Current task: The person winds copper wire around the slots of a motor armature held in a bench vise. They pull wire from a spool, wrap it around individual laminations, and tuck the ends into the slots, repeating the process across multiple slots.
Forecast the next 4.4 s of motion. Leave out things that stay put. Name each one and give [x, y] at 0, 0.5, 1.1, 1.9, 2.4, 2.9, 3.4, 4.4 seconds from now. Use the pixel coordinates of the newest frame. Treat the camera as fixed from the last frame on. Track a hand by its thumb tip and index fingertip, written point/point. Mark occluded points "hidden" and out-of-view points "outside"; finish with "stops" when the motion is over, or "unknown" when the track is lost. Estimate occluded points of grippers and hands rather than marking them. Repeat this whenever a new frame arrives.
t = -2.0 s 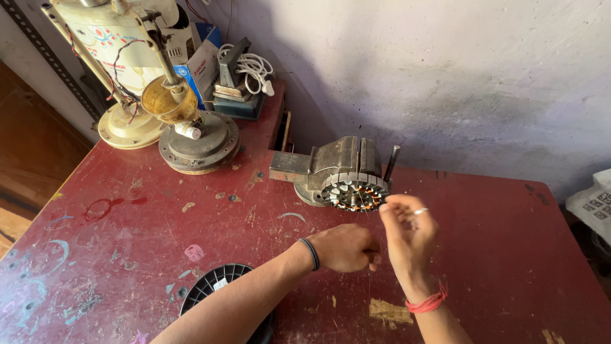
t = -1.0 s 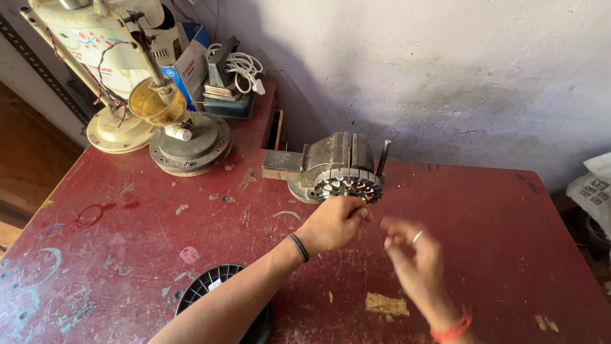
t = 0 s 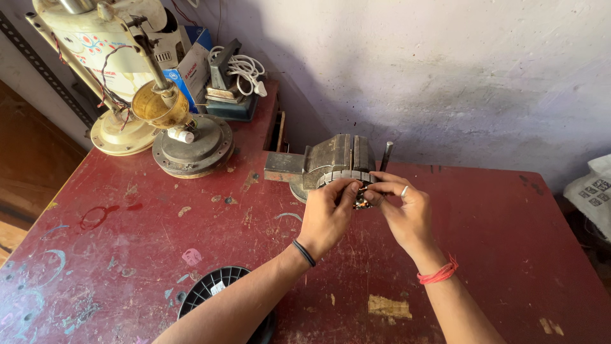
thin copper wire: [363, 189] [359, 185] [352, 180] [355, 193] [357, 202] [359, 216] [363, 222] [354, 236]
left hand: [357, 185]/[359, 185] [355, 185]/[359, 188] [346, 182]/[351, 192] [356, 197]/[357, 205] [357, 209]/[355, 217] [371, 255]/[371, 266] [376, 307]/[378, 309] [370, 323]/[359, 325]
right hand: [368, 195]/[369, 186] [366, 194]/[365, 181] [359, 187]/[357, 160] [360, 188]/[354, 175] [356, 196]/[354, 178] [362, 198]/[358, 182] [363, 203]/[363, 187] [359, 224]/[363, 218]

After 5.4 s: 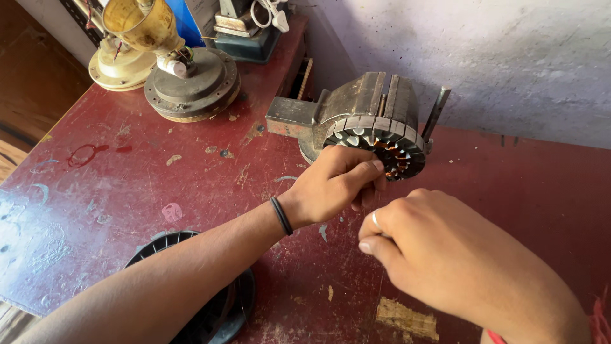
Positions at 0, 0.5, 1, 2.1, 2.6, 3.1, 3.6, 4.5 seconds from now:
thin copper wire: [376, 196] [386, 171] [394, 154] [386, 129] [371, 129] [370, 136] [368, 141] [381, 161]
left hand: [378, 161]/[376, 191] [384, 189]/[368, 208] [384, 145]/[386, 157] [381, 140]/[378, 146] [367, 141]/[362, 160] [363, 156]/[358, 179] [385, 192]/[383, 206] [400, 238]/[425, 246]
right hand: [383, 251]/[401, 261] [431, 162]/[424, 128] [402, 174]/[388, 152] [401, 113]/[400, 107] [387, 106]/[385, 101] [382, 111]/[386, 102] [389, 108]/[389, 102] [384, 149]/[377, 113]

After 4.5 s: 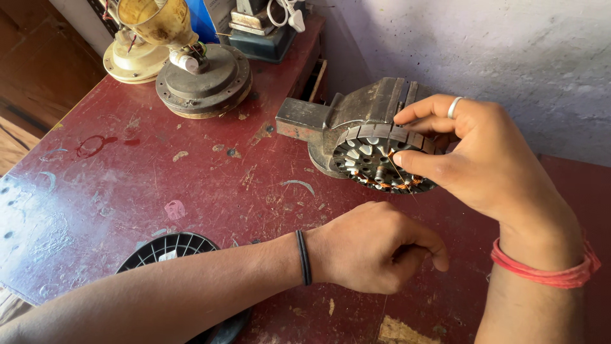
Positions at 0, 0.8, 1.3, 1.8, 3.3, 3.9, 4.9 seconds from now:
thin copper wire: [397, 174] [397, 172] [391, 159] [402, 168] [391, 143] [385, 157] [389, 164]
left hand: [414, 258]/[441, 269] [406, 256]/[421, 263] [399, 172]/[402, 191] [404, 212]/[426, 209] [391, 158]/[398, 175] [389, 176]/[393, 203] [386, 188]/[393, 209]
right hand: [402, 161]/[396, 123] [399, 154]/[411, 125] [403, 154]/[415, 127] [418, 147]/[417, 121] [424, 125]/[420, 123] [415, 126]/[405, 129] [404, 161]/[403, 125]

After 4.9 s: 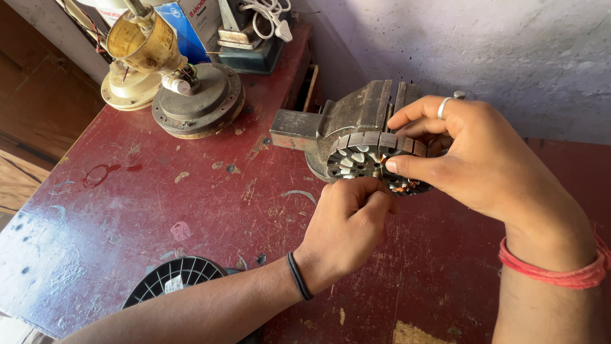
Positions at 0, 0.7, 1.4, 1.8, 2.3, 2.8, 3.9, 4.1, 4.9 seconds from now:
thin copper wire: [381, 170] [389, 175] [405, 199] [409, 211] [412, 212] [398, 175] [377, 165] [379, 167] [386, 186]
left hand: [380, 194]/[390, 215] [397, 220]/[402, 232] [427, 298]/[435, 312] [424, 309]/[432, 323] [423, 314]/[429, 320] [387, 186]/[397, 173] [377, 200]/[378, 232] [388, 214]/[381, 231] [391, 285]/[375, 288]
right hand: [395, 165]/[392, 129] [403, 172]/[397, 128] [397, 164]/[394, 133] [391, 160]/[401, 134] [400, 190]/[397, 174] [423, 168]/[416, 157] [410, 125]/[400, 118] [412, 124]/[400, 116] [404, 128]/[397, 123]

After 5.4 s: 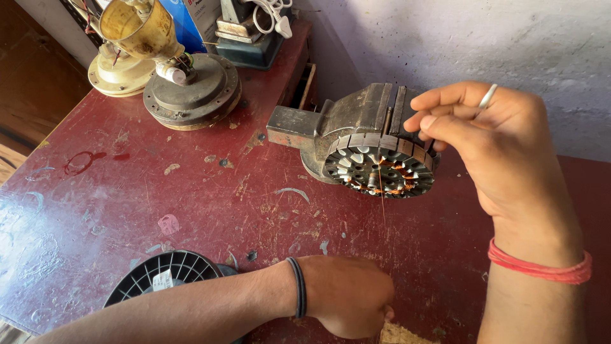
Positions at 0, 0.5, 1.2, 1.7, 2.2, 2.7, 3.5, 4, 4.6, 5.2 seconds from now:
thin copper wire: [383, 201] [383, 205] [375, 165] [388, 169] [395, 179] [397, 170] [407, 157] [380, 153] [376, 161] [380, 154]
left hand: [385, 319]/[355, 320] outside/[360, 337] [360, 173]/[374, 199] [373, 195]/[394, 184] [386, 212]/[412, 211] [379, 190]/[390, 156] [375, 185]/[392, 162] [351, 182]/[379, 191] [358, 202]/[377, 226] [366, 162]/[385, 177]
right hand: [427, 123]/[418, 107] [388, 169]/[389, 125] [392, 167]/[394, 127] [396, 166]/[395, 134] [401, 180]/[392, 156] [412, 187]/[405, 172] [426, 139]/[423, 129] [401, 125]/[403, 122] [394, 126]/[397, 120] [394, 129]/[391, 124]

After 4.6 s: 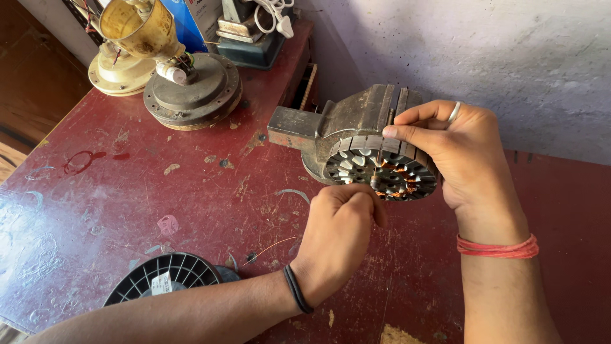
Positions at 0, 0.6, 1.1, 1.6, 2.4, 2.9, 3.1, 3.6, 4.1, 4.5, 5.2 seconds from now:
thin copper wire: [378, 162] [382, 156] [383, 161] [384, 171] [390, 178] [387, 178] [388, 174] [384, 164] [391, 189] [375, 204] [385, 225]
left hand: [359, 203]/[378, 228] [367, 164]/[387, 179] [377, 184]/[384, 186] [377, 198]/[390, 192] [387, 213]/[402, 224] [389, 216]/[394, 222] [387, 214]/[393, 220] [392, 220]/[396, 223] [393, 247]/[400, 247] [384, 301]/[380, 279] [308, 304]/[316, 189]
right hand: [397, 127]/[400, 121] [396, 130]/[393, 125] [416, 122]/[405, 114] [399, 171]/[390, 133] [400, 180]/[389, 134] [393, 169]/[397, 135] [391, 168]/[394, 127] [392, 159]/[396, 126] [470, 212]/[474, 209] [460, 307]/[459, 296] [443, 301]/[435, 296]

